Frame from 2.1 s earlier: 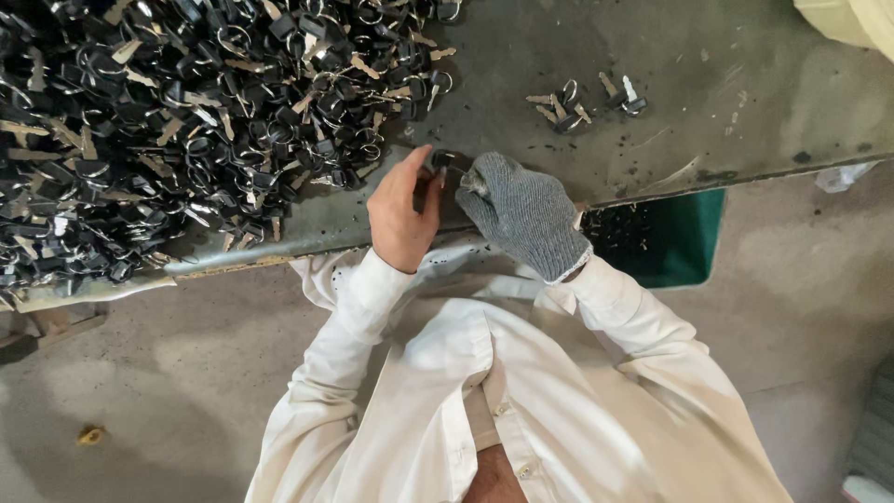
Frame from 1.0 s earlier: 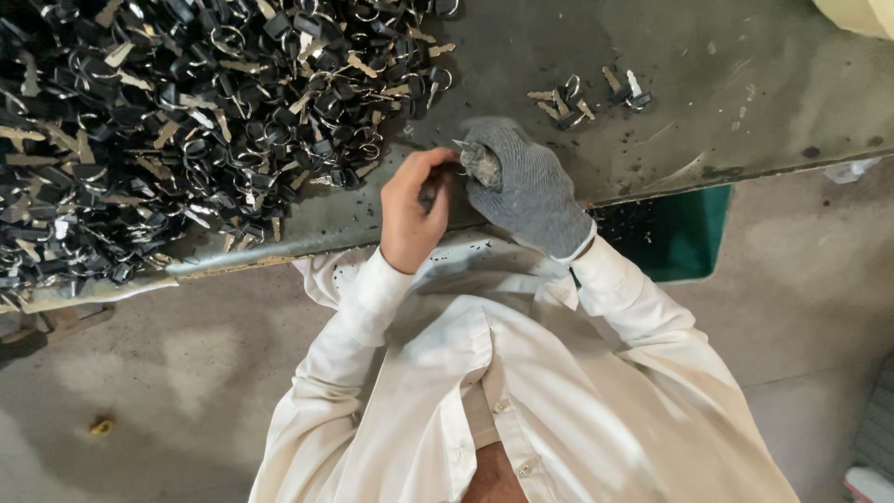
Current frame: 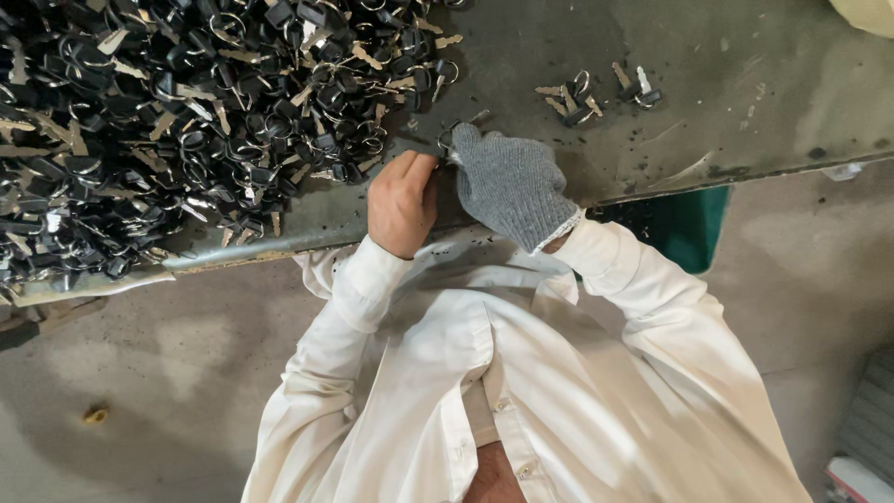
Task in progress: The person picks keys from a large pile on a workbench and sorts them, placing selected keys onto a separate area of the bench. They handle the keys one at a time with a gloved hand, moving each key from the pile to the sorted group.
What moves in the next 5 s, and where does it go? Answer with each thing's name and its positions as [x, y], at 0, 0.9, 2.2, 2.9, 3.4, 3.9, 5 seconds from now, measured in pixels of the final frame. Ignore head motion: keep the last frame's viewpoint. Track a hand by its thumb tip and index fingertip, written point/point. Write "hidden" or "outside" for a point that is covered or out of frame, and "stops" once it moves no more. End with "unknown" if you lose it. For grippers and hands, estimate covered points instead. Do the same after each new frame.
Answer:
small cloth-wrapped trimming blade: [454, 156] [455, 162] [525, 111] [493, 134] [465, 157] [467, 161] [478, 173]
black-headed keys on a ring: [447, 144] [449, 138] [530, 76] [569, 67] stops
black-headed keys on a ring: hidden hidden [413, 117] [454, 136] [453, 141] [453, 137] [455, 152]
left hand: [432, 175]/[433, 162] [430, 172]/[431, 147] [417, 162]/[428, 123] [446, 162]/[448, 141] [436, 174]/[440, 152] [435, 161]/[435, 143] [452, 173]/[450, 136]
right hand: [463, 165]/[472, 146] [461, 179]/[472, 159] [505, 131]/[527, 97] [486, 148]/[505, 127] [465, 165]/[478, 146] [473, 168]/[483, 148] [464, 189]/[481, 162]

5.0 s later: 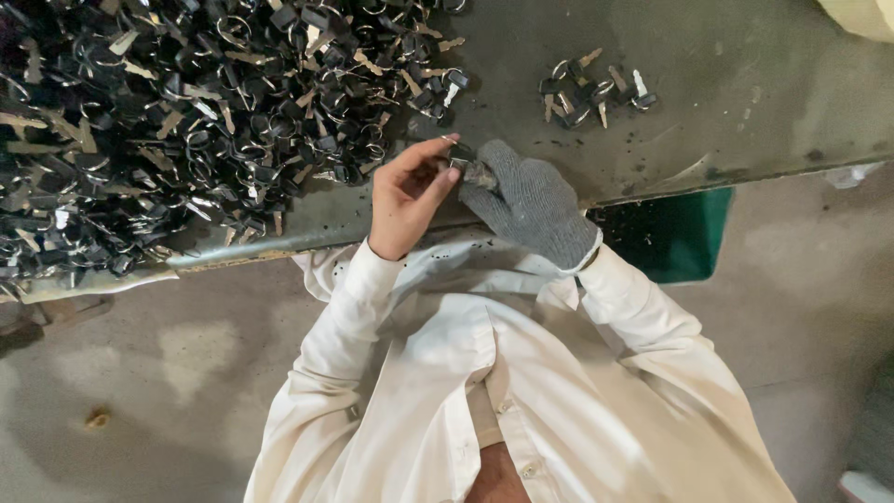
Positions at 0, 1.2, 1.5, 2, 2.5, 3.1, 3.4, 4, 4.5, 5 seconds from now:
small cloth-wrapped trimming blade: [478, 175] [473, 160] [480, 167] [477, 168] [492, 166] [481, 158] [491, 148] [513, 140] [474, 161] [467, 160]
black-headed keys on a ring: [455, 155] [467, 140] [460, 136] [465, 132] [466, 147] [465, 139] [467, 141] [543, 89] [550, 86] [550, 86]
black-headed keys on a ring: hidden hidden hidden hidden hidden hidden hidden [441, 129] [454, 137] [457, 139]
left hand: [453, 175]/[450, 139] [443, 185]/[451, 160] [450, 172]/[443, 138] [447, 171]/[464, 130] [462, 169]/[461, 138] [447, 179]/[455, 157] [455, 173]/[459, 154] [443, 153]/[437, 132] [440, 163]/[436, 144] [434, 170]/[438, 148]
right hand: [464, 191]/[480, 164] [476, 169]/[492, 154] [474, 182]/[495, 161] [473, 183]/[484, 154] [482, 182]/[496, 153] [484, 167]/[498, 156] [484, 154]/[505, 140] [495, 156]/[517, 108] [466, 173]/[485, 158] [468, 172]/[482, 158]

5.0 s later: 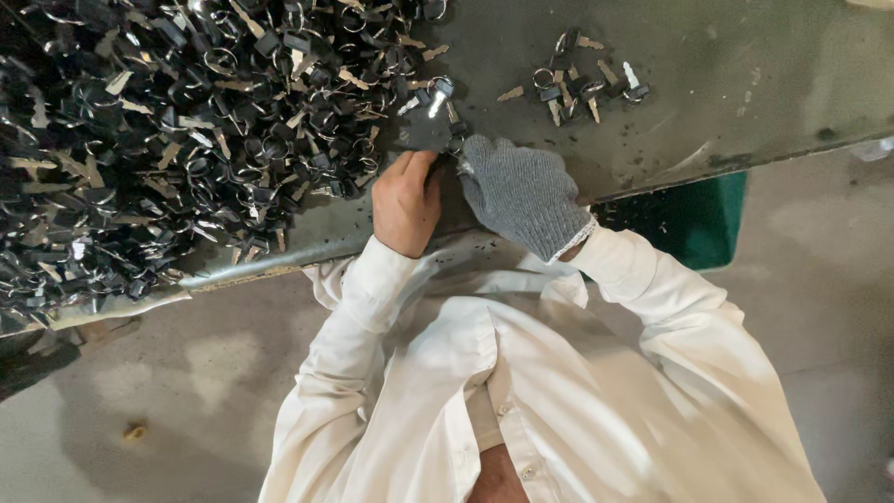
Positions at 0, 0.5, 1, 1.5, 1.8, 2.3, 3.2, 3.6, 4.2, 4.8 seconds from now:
small cloth-wrapped trimming blade: [464, 165] [469, 164] [475, 169] [495, 146] [500, 150] [474, 165] hidden hidden [476, 173] [510, 128]
black-headed keys on a ring: [453, 144] [455, 145] [449, 147] [465, 143] [464, 160] [464, 147] [463, 141] [456, 135] [455, 149] [486, 133]
left hand: [432, 177]/[434, 155] [438, 184]/[440, 159] [449, 164]/[443, 133] [444, 193]/[457, 148] [456, 178]/[456, 159] [443, 181]/[446, 161] [435, 182]/[441, 163] [437, 173]/[440, 141] [454, 170]/[448, 134] [418, 147]/[425, 110]
right hand: [466, 177]/[479, 161] [471, 177]/[483, 158] [469, 185]/[480, 157] [479, 174]/[494, 128] [493, 169]/[501, 131] [476, 172]/[489, 152] [477, 184]/[484, 161] [474, 186]/[488, 167] [469, 190]/[481, 161] [504, 143]/[516, 107]

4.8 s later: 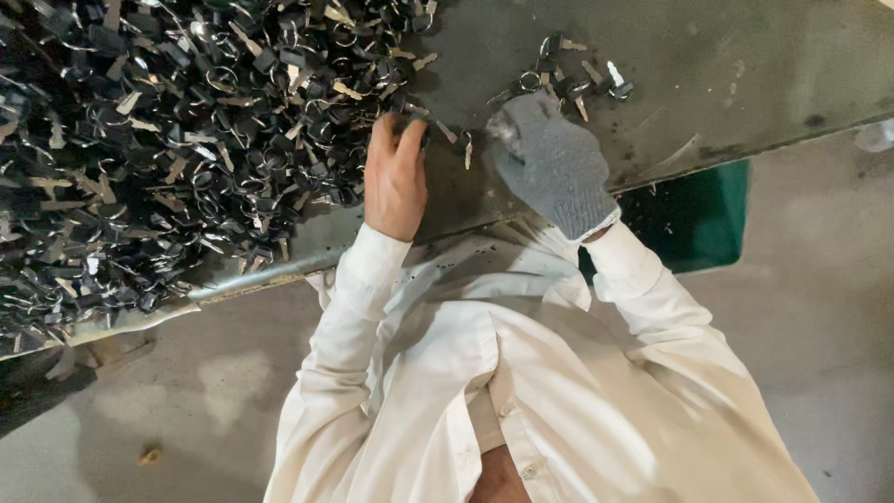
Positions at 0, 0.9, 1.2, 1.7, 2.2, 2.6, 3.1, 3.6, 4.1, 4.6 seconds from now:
small cloth-wrapped trimming blade: [503, 131] [465, 163] [464, 164] [463, 166] [450, 166] [455, 173] [452, 187] [453, 185] [454, 182] [479, 157]
black-headed keys on a ring: [479, 137] [532, 77] [532, 77] [532, 77] [532, 77] [532, 77] [532, 77] [532, 77] [532, 77] hidden
black-headed keys on a ring: [415, 116] [448, 146] [444, 148] [438, 152] [436, 156] [439, 156] [438, 154] [432, 153] [422, 150] [431, 166]
left hand: [415, 155]/[420, 119] [437, 173]/[428, 156] [429, 177]/[426, 160] [429, 179]/[424, 164] [427, 191]/[430, 168] [429, 191]/[429, 173] [431, 191]/[430, 165] [429, 181]/[418, 154] [423, 176]/[409, 150] [443, 196]/[439, 164]
right hand: [497, 146]/[507, 111] [469, 178]/[482, 151] [461, 184]/[477, 158] [462, 178]/[478, 153] [452, 176]/[472, 156] [452, 181]/[468, 165] [462, 196]/[466, 175] [463, 195]/[469, 171] [453, 194]/[459, 164] [464, 181]/[476, 149]

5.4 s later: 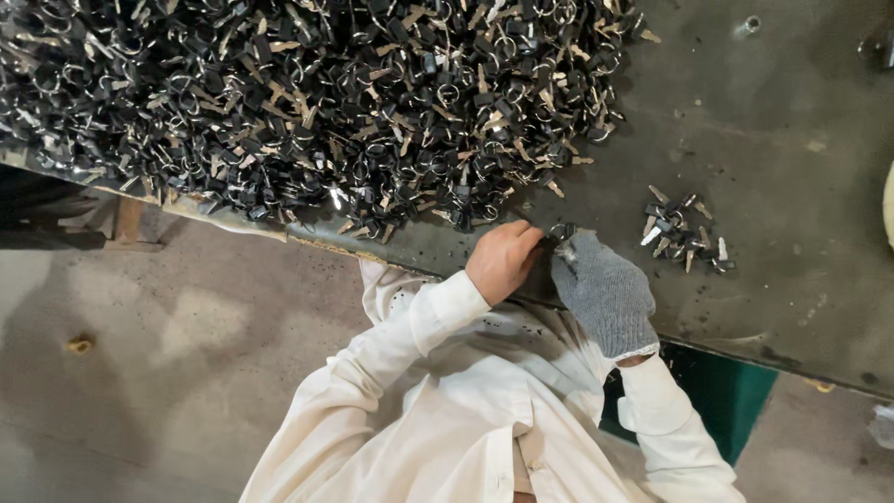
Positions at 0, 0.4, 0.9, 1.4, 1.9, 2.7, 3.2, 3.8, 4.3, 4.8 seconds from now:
small cloth-wrapped trimming blade: [566, 253] [562, 247] [554, 262] [565, 264] [547, 267] [605, 245] [550, 258] [540, 258] [550, 255] [534, 247]
black-headed keys on a ring: [557, 233] [558, 231] [561, 229] [554, 243] [547, 228] [621, 224] [628, 238] stops
black-headed keys on a ring: hidden hidden hidden hidden hidden [524, 211] [538, 233] stops
left hand: [533, 254]/[536, 240] [531, 254]/[539, 233] [525, 261]/[551, 230] [541, 256]/[552, 227] [526, 257]/[540, 236] [513, 241]/[528, 216] [526, 245]/[524, 230] [515, 253]/[520, 238] stops
right hand: [557, 260]/[574, 243] [556, 254]/[575, 246] [547, 264]/[563, 246] [547, 270]/[565, 248] [545, 277]/[559, 264] [587, 252]/[612, 228] [543, 273]/[561, 254] [534, 266]/[551, 255] [536, 262]/[558, 252] [535, 255]/[550, 246]

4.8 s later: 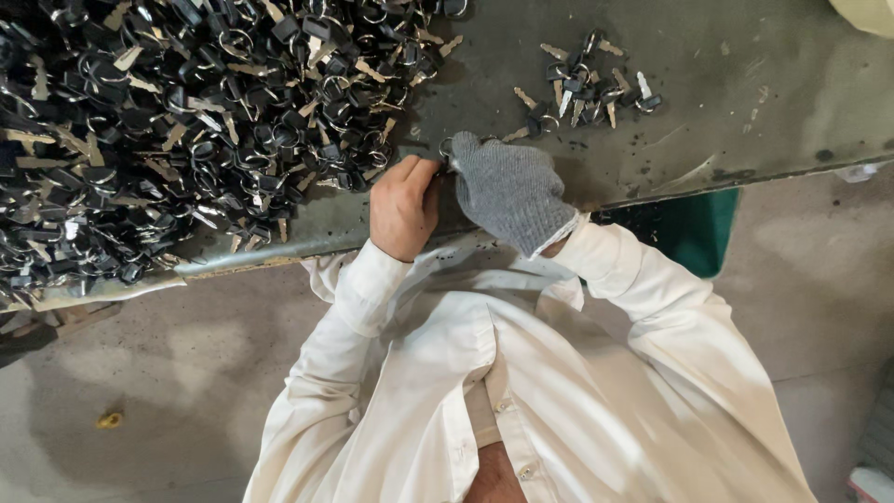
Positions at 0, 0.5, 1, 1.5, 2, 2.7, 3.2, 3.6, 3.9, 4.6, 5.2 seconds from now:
small cloth-wrapped trimming blade: [454, 163] [457, 181] [460, 171] [448, 166] [502, 149] [472, 163] [463, 173] [466, 170] [459, 188] [485, 187] [524, 129]
black-headed keys on a ring: [447, 151] [450, 146] [450, 146] [439, 148] [457, 151] [457, 158] [455, 158] [453, 153] [455, 151] [457, 172] hidden
left hand: [434, 181]/[436, 167] [435, 183]/[438, 158] [434, 183]/[436, 153] [434, 184]/[437, 151] [431, 162]/[460, 129] [450, 177]/[437, 161] [439, 186]/[436, 173] [435, 186]/[430, 160] [436, 186]/[440, 159] [458, 192]/[452, 158] [425, 181]/[438, 131]
right hand: [459, 173]/[470, 155] [459, 193]/[470, 167] [460, 188]/[473, 159] [446, 177]/[456, 151] [484, 166]/[507, 126] [471, 173]/[481, 152] [461, 185]/[479, 164] [455, 178]/[476, 152] [463, 201]/[472, 178] [465, 205]/[484, 177] [513, 140]/[527, 116]

